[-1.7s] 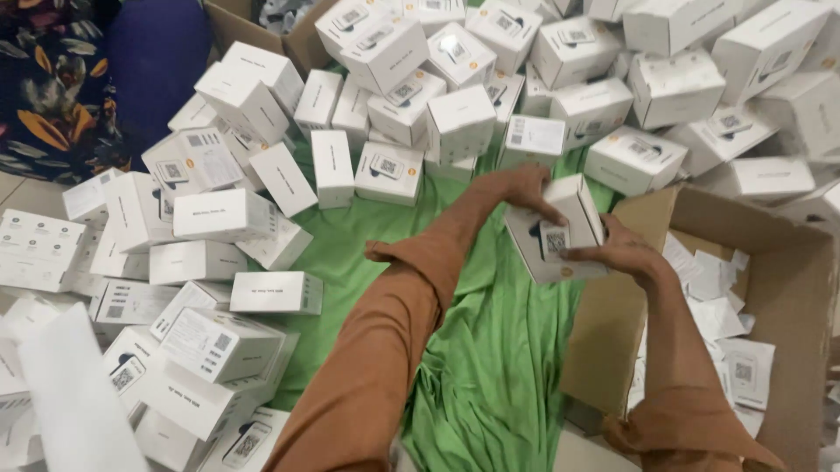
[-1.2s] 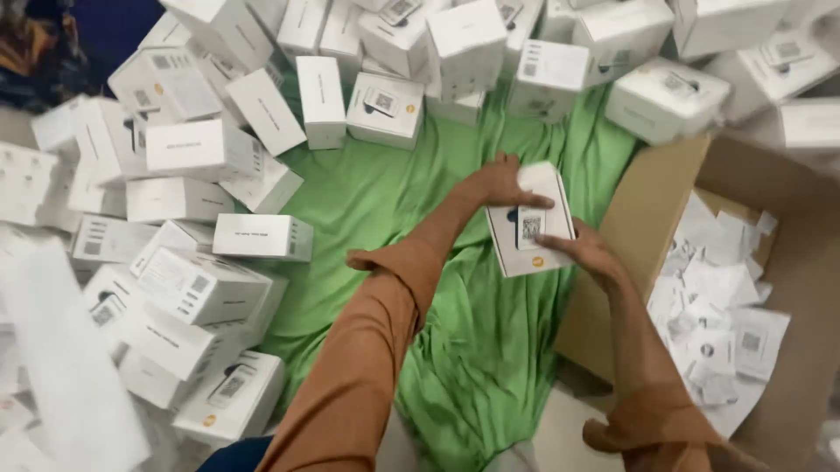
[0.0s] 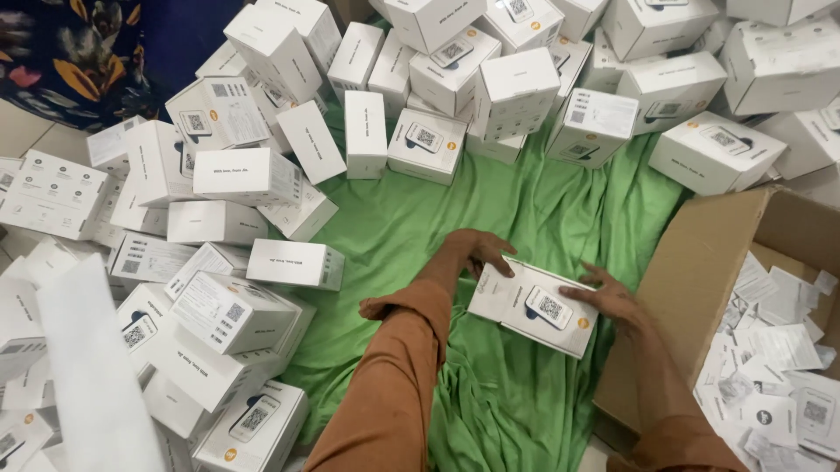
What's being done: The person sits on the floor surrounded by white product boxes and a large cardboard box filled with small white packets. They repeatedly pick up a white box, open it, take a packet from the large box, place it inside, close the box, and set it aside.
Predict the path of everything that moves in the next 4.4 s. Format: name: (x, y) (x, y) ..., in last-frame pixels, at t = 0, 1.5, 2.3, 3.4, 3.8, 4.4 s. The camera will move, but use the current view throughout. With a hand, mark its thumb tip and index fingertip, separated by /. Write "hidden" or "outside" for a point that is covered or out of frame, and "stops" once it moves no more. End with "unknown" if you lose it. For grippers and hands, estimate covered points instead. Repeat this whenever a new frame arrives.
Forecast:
white product box with QR picture: (538, 305) (529, 331) (549, 298) (526, 302) stops
left hand: (510, 273)/(507, 255) (509, 305)/(494, 309) (515, 277)/(506, 287) (523, 293)/(524, 237) (535, 308)/(553, 263) (520, 339)/(514, 334)
right hand: (561, 295)/(578, 274) (551, 308)/(584, 305) (545, 308)/(545, 323) (542, 336)/(565, 308) (549, 327)/(570, 305) (540, 351)/(557, 317)

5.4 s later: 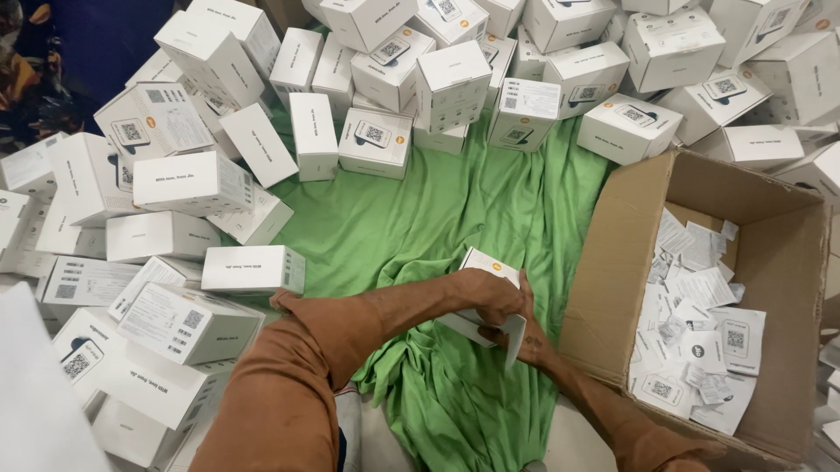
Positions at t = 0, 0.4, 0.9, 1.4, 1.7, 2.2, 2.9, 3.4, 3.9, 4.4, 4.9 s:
large white cardboard insert with hole: hidden (483, 305) (474, 305) (479, 293) (513, 255) (519, 271) (620, 321) outside outside outside outside
small folded white cardboard insert: hidden hidden hidden (497, 301) (497, 301) (482, 302) (596, 289) outside outside outside outside
left hand: (507, 320)/(520, 311) (537, 248)/(565, 234) (456, 316)/(471, 282) (461, 306)/(481, 268) (494, 210)/(494, 208) (473, 287)/(475, 283) (547, 287)/(554, 264) outside outside (729, 455)/(758, 432) (612, 298)/(633, 259)
right hand: (483, 333)/(519, 276) (488, 339)/(524, 302) (485, 329)/(494, 286) (492, 323)/(499, 273) (522, 287)/(539, 243) (529, 302)/(537, 253) (601, 383)/(652, 321) outside outside outside outside

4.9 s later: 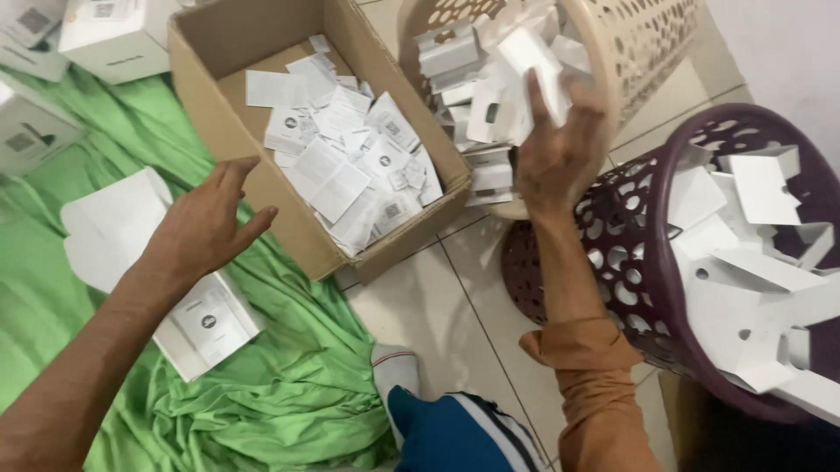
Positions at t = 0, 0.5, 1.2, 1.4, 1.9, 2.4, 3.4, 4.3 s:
white product box with QR picture: (188, 302) (188, 302) (188, 302) (188, 302) (188, 302) (218, 294) (241, 291) (213, 288)
white paper leaflet with logo: (207, 324) (207, 324) (254, 310) (253, 311) (258, 299) (260, 301) (260, 311) outside
left hand: (275, 214)/(254, 162) (165, 267)/(165, 261) (168, 322)/(169, 314) (156, 317)/(156, 307) (171, 302)/(170, 294) (202, 290)/(197, 280) (214, 275)/(214, 267) (379, 164)/(379, 126)
right hand: (540, 111)/(527, 76) (225, 217)/(203, 185) (282, 333)/(225, 296) (280, 331)/(223, 294) (278, 311)/(238, 268) (266, 290)/(235, 264) (279, 284)/(255, 275) outside

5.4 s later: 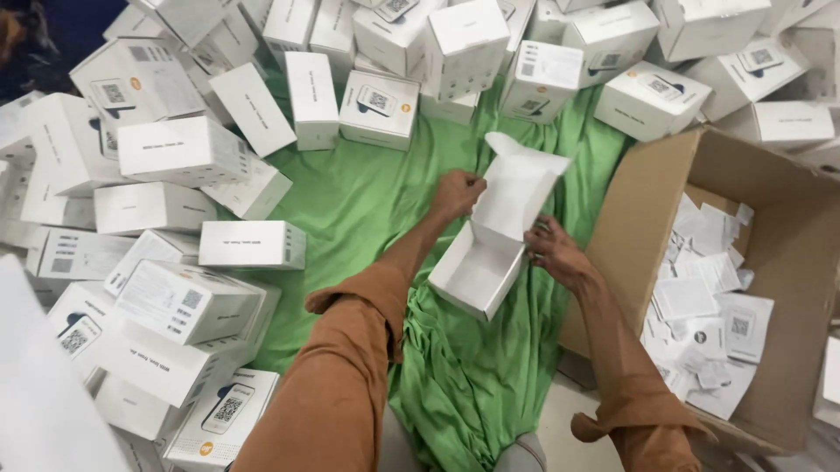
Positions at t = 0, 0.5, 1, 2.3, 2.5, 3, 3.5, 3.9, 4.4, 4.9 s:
white product box with QR picture: (490, 252) (493, 241) (467, 279) (505, 227) (499, 230) (491, 232) (500, 235) (495, 240) (491, 256) hidden
left hand: (485, 181)/(481, 186) (477, 208)/(479, 201) (465, 249)/(474, 221) (498, 191)/(495, 181) (489, 216)/(490, 185) (462, 233)/(489, 188) (463, 238)/(483, 204) (452, 242)/(488, 203) (483, 254)/(484, 206) (651, 68)/(630, 68)
right hand: (526, 233)/(529, 215) (531, 249)/(524, 231) (510, 282)/(504, 251) (539, 229)/(548, 225) (529, 242)/(549, 222) (517, 257)/(538, 216) (521, 263)/(533, 220) (513, 274)/(512, 220) (509, 280)/(508, 228) (723, 95)/(817, 45)

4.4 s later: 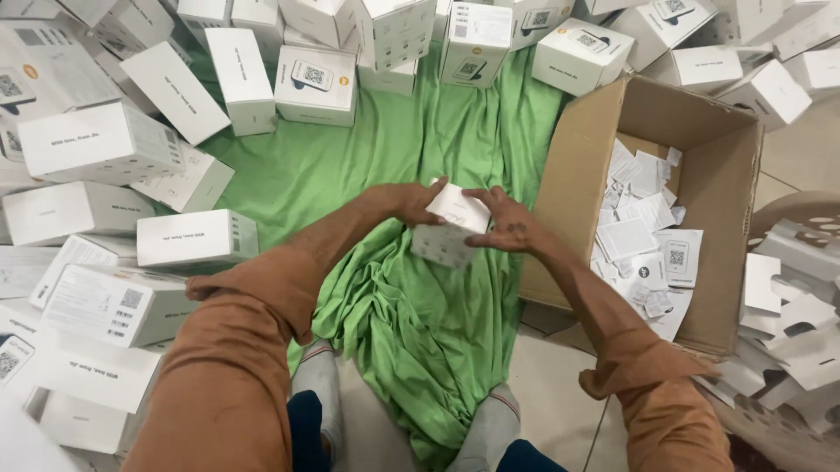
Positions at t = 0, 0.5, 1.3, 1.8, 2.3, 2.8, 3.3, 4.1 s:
white product box with QR picture: (197, 237) (197, 237) (146, 251) (262, 188) (509, 172) (475, 224) (465, 250) (449, 268)
left hand: (443, 222)/(440, 174) (587, 12)/(569, 15) (154, 301)/(114, 231) (251, 224)/(248, 162) (475, 184)/(505, 150) (435, 272)/(470, 227) (440, 255)/(445, 205) (438, 264)/(447, 215)
right hand: (471, 246)/(465, 193) (657, 36)/outside (198, 295)/(164, 224) (310, 222)/(306, 164) (515, 211)/(537, 160) (486, 269)/(489, 235) (475, 271)/(481, 249) (461, 281)/(477, 234)

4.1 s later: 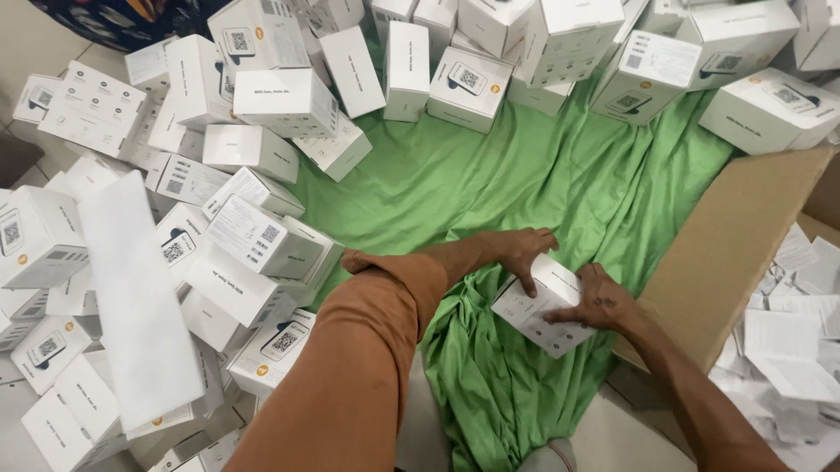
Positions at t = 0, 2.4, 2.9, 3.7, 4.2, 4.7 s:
white product box with QR picture: (546, 305) (541, 309) (456, 292) (495, 333) (501, 332) (488, 338)
right hand: (549, 321)/(582, 279) (564, 330)/(695, 240) (493, 302)/(614, 227) (535, 332)/(517, 322) (521, 335)/(524, 326) (499, 370)/(523, 316)

